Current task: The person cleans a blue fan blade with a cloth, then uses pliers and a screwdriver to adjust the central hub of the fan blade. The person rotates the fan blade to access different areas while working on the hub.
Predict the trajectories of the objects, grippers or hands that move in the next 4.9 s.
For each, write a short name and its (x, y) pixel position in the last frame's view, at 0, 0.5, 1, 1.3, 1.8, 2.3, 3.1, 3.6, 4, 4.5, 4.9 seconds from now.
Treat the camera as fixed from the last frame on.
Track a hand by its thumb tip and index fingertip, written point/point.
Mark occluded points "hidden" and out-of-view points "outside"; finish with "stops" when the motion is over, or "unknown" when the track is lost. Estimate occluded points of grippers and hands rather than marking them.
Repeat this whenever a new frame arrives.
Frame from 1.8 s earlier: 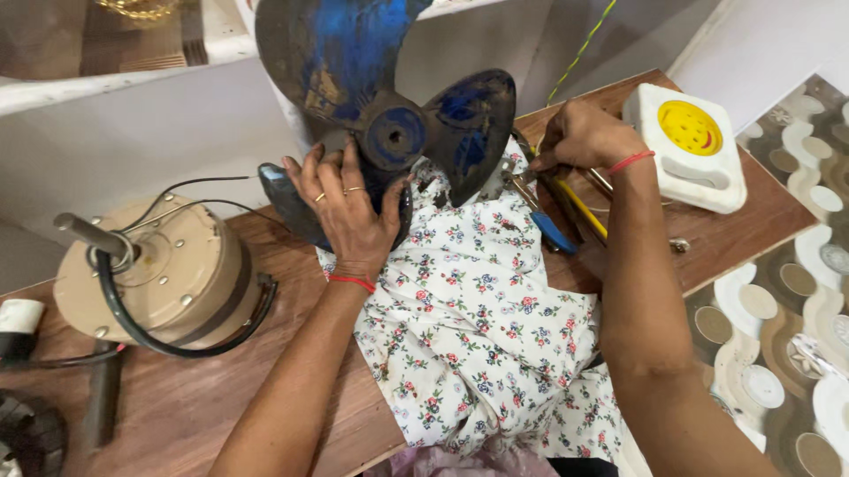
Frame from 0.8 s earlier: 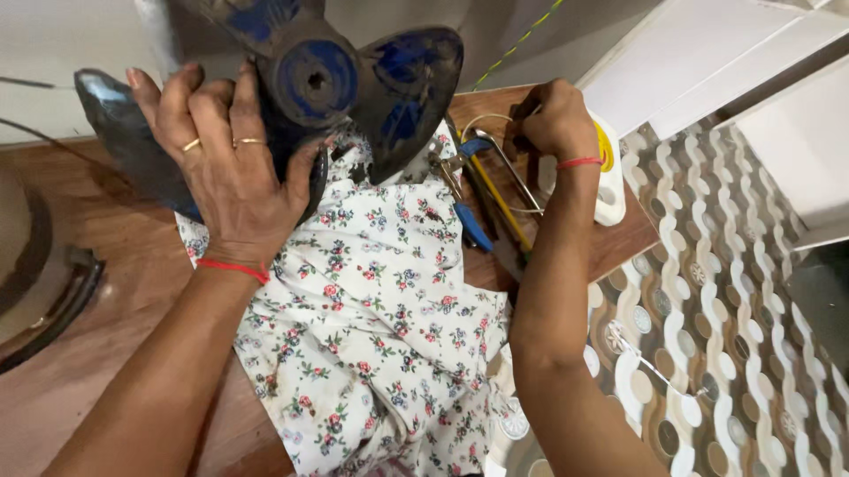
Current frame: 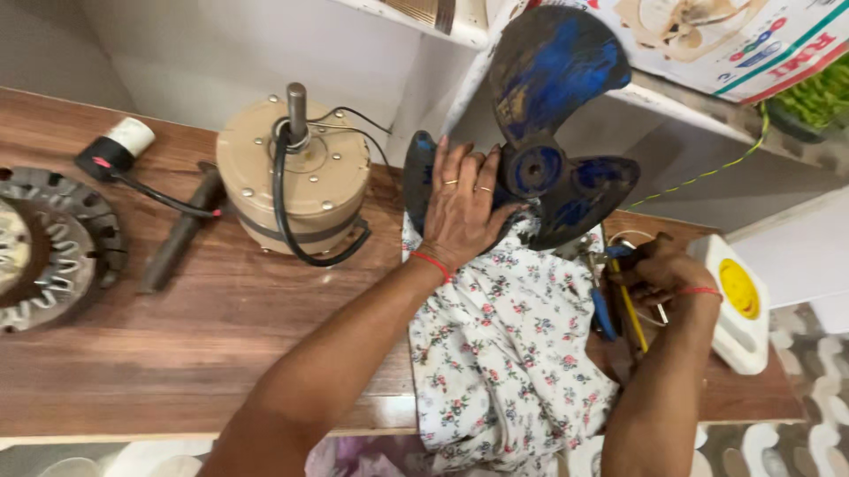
long yellow screwdriver with green handle: (629, 305) (658, 246) (751, 257) (786, 254) (642, 227) (634, 226) (626, 236) (616, 230) (647, 227) (638, 239) (637, 233)
left hand: (514, 205)/(488, 149) (515, 204)/(483, 153) (529, 206)/(493, 159) (534, 209)/(497, 162) (527, 210)/(495, 164) (532, 211)/(498, 166) stops
right hand: (609, 279)/(613, 277) (649, 256)/(661, 244) (759, 283)/(749, 270) (771, 273)/(767, 259) (659, 260)/(644, 242) (646, 247)/(635, 223) (639, 274)/(630, 251) (634, 268)/(623, 248) (664, 262)/(654, 247) (650, 267)/(643, 248) (653, 262)/(645, 245)

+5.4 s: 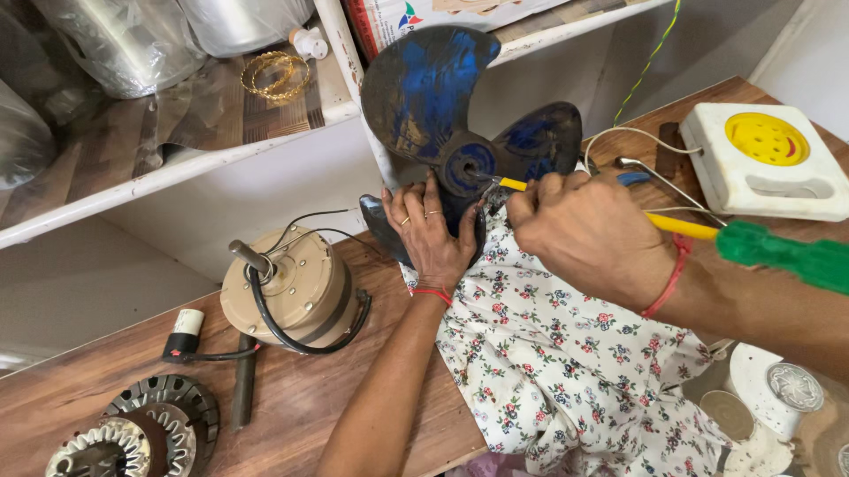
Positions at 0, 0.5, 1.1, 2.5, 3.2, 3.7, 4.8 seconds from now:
long yellow screwdriver with green handle: (531, 188) (538, 192) (535, 185) (518, 170) (561, 142) (525, 142) (550, 193)
right hand: (549, 220)/(553, 206) (570, 219)/(557, 202) (577, 219)/(558, 198) (550, 183)/(550, 174) (590, 147)/(561, 133) (537, 130)/(531, 131) (553, 221)/(546, 200)

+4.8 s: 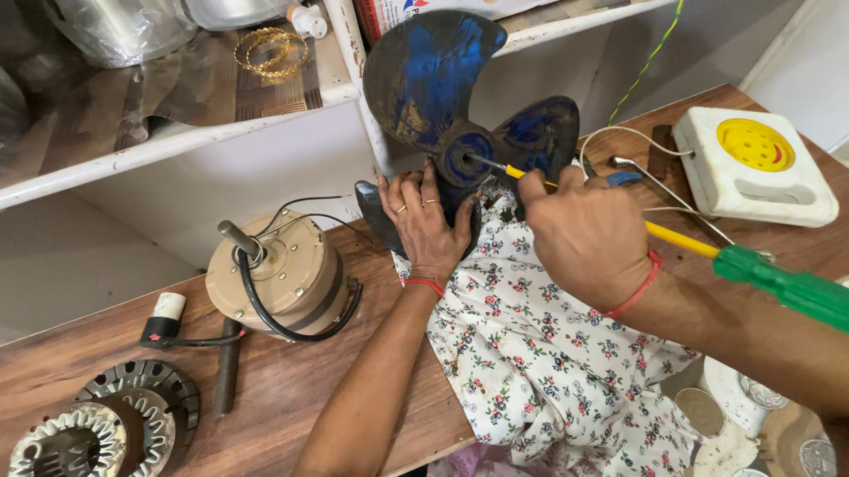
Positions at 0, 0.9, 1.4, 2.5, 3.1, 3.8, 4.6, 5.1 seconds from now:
long yellow screwdriver with green handle: (550, 186) (615, 197) (595, 204) (604, 266) (577, 165) (568, 181) (569, 212) (559, 260)
right hand: (553, 214)/(546, 193) (514, 194)/(520, 181) (491, 192)/(493, 179) (639, 284)/(607, 259) (616, 186)/(587, 163) (591, 186)/(571, 176) (572, 218)/(560, 213) (587, 285)/(563, 262)

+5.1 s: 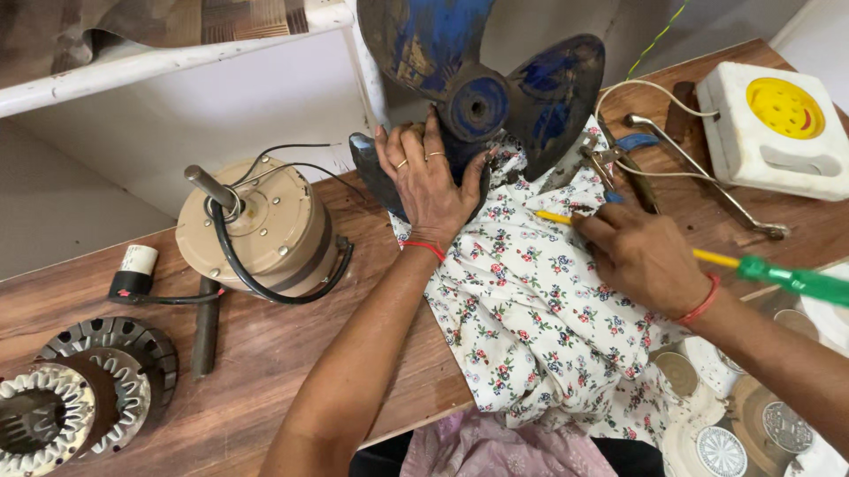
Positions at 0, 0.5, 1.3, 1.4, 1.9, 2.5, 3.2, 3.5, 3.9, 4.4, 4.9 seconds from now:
long yellow screwdriver with green handle: (573, 223) (655, 210) (598, 127) (594, 130) (566, 100) (578, 90) (588, 94) (581, 139) (563, 169) (577, 159) (554, 163)
right hand: (600, 250)/(578, 225) (687, 234)/(663, 208) (615, 141)/(599, 119) (617, 143)/(598, 121) (609, 121)/(567, 93) (630, 108)/(593, 86) (632, 107)/(599, 87) (596, 148)/(580, 138) (576, 172)/(566, 167) (603, 178)/(575, 155) (587, 185)/(566, 163)

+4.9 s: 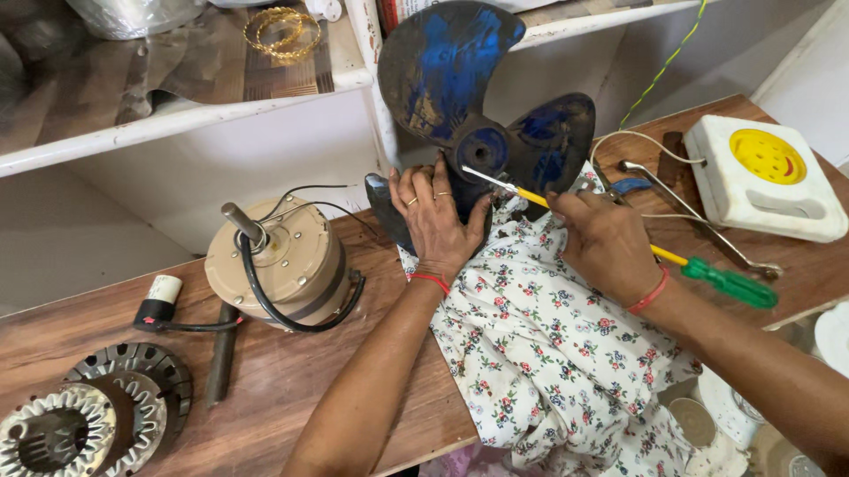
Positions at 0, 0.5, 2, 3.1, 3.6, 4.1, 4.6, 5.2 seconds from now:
long yellow screwdriver with green handle: (549, 204) (561, 196) (554, 201) (593, 232) (606, 269) (598, 192) (583, 182) (583, 184)
right hand: (581, 225)/(560, 204) (574, 207)/(561, 192) (575, 236)/(557, 197) (610, 254)/(599, 235) (635, 303)/(615, 277) (618, 209)/(607, 200) (612, 212)/(599, 191) (606, 216)/(592, 187)

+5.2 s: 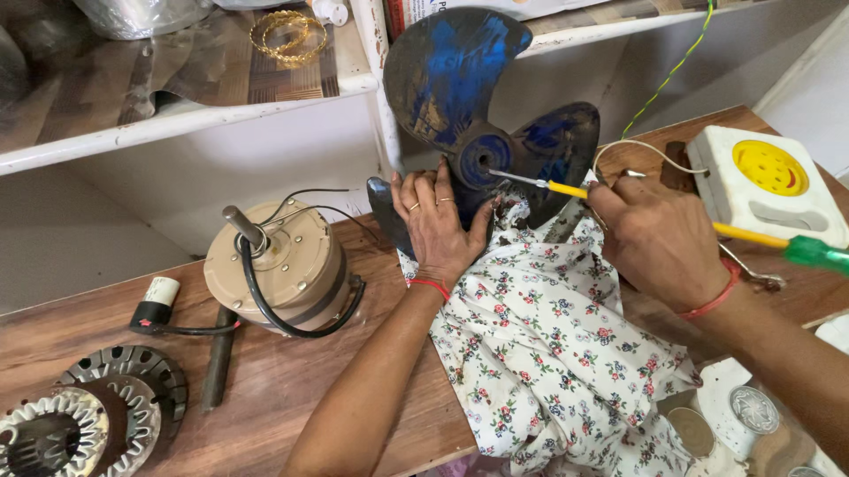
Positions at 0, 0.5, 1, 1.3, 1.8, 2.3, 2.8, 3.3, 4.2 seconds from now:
long yellow screwdriver with green handle: (588, 195) (588, 190) (592, 195) (584, 188) (588, 177) (613, 280) (628, 146) (617, 131) (614, 109)
left hand: (491, 201)/(442, 163) (492, 201)/(442, 163) (492, 200)/(441, 163) (492, 200)/(442, 162) (493, 200)/(441, 163) (492, 198)/(442, 160) (500, 187)/(448, 156) (495, 171)/(463, 146) (492, 167)/(462, 157)
right hand: (611, 227)/(597, 198) (611, 218)/(597, 196) (604, 214)/(594, 199) (601, 207)/(589, 197) (609, 197)/(590, 181) (630, 293)/(618, 271) (651, 154)/(629, 132) (646, 142)/(626, 129) (629, 115)/(619, 106)

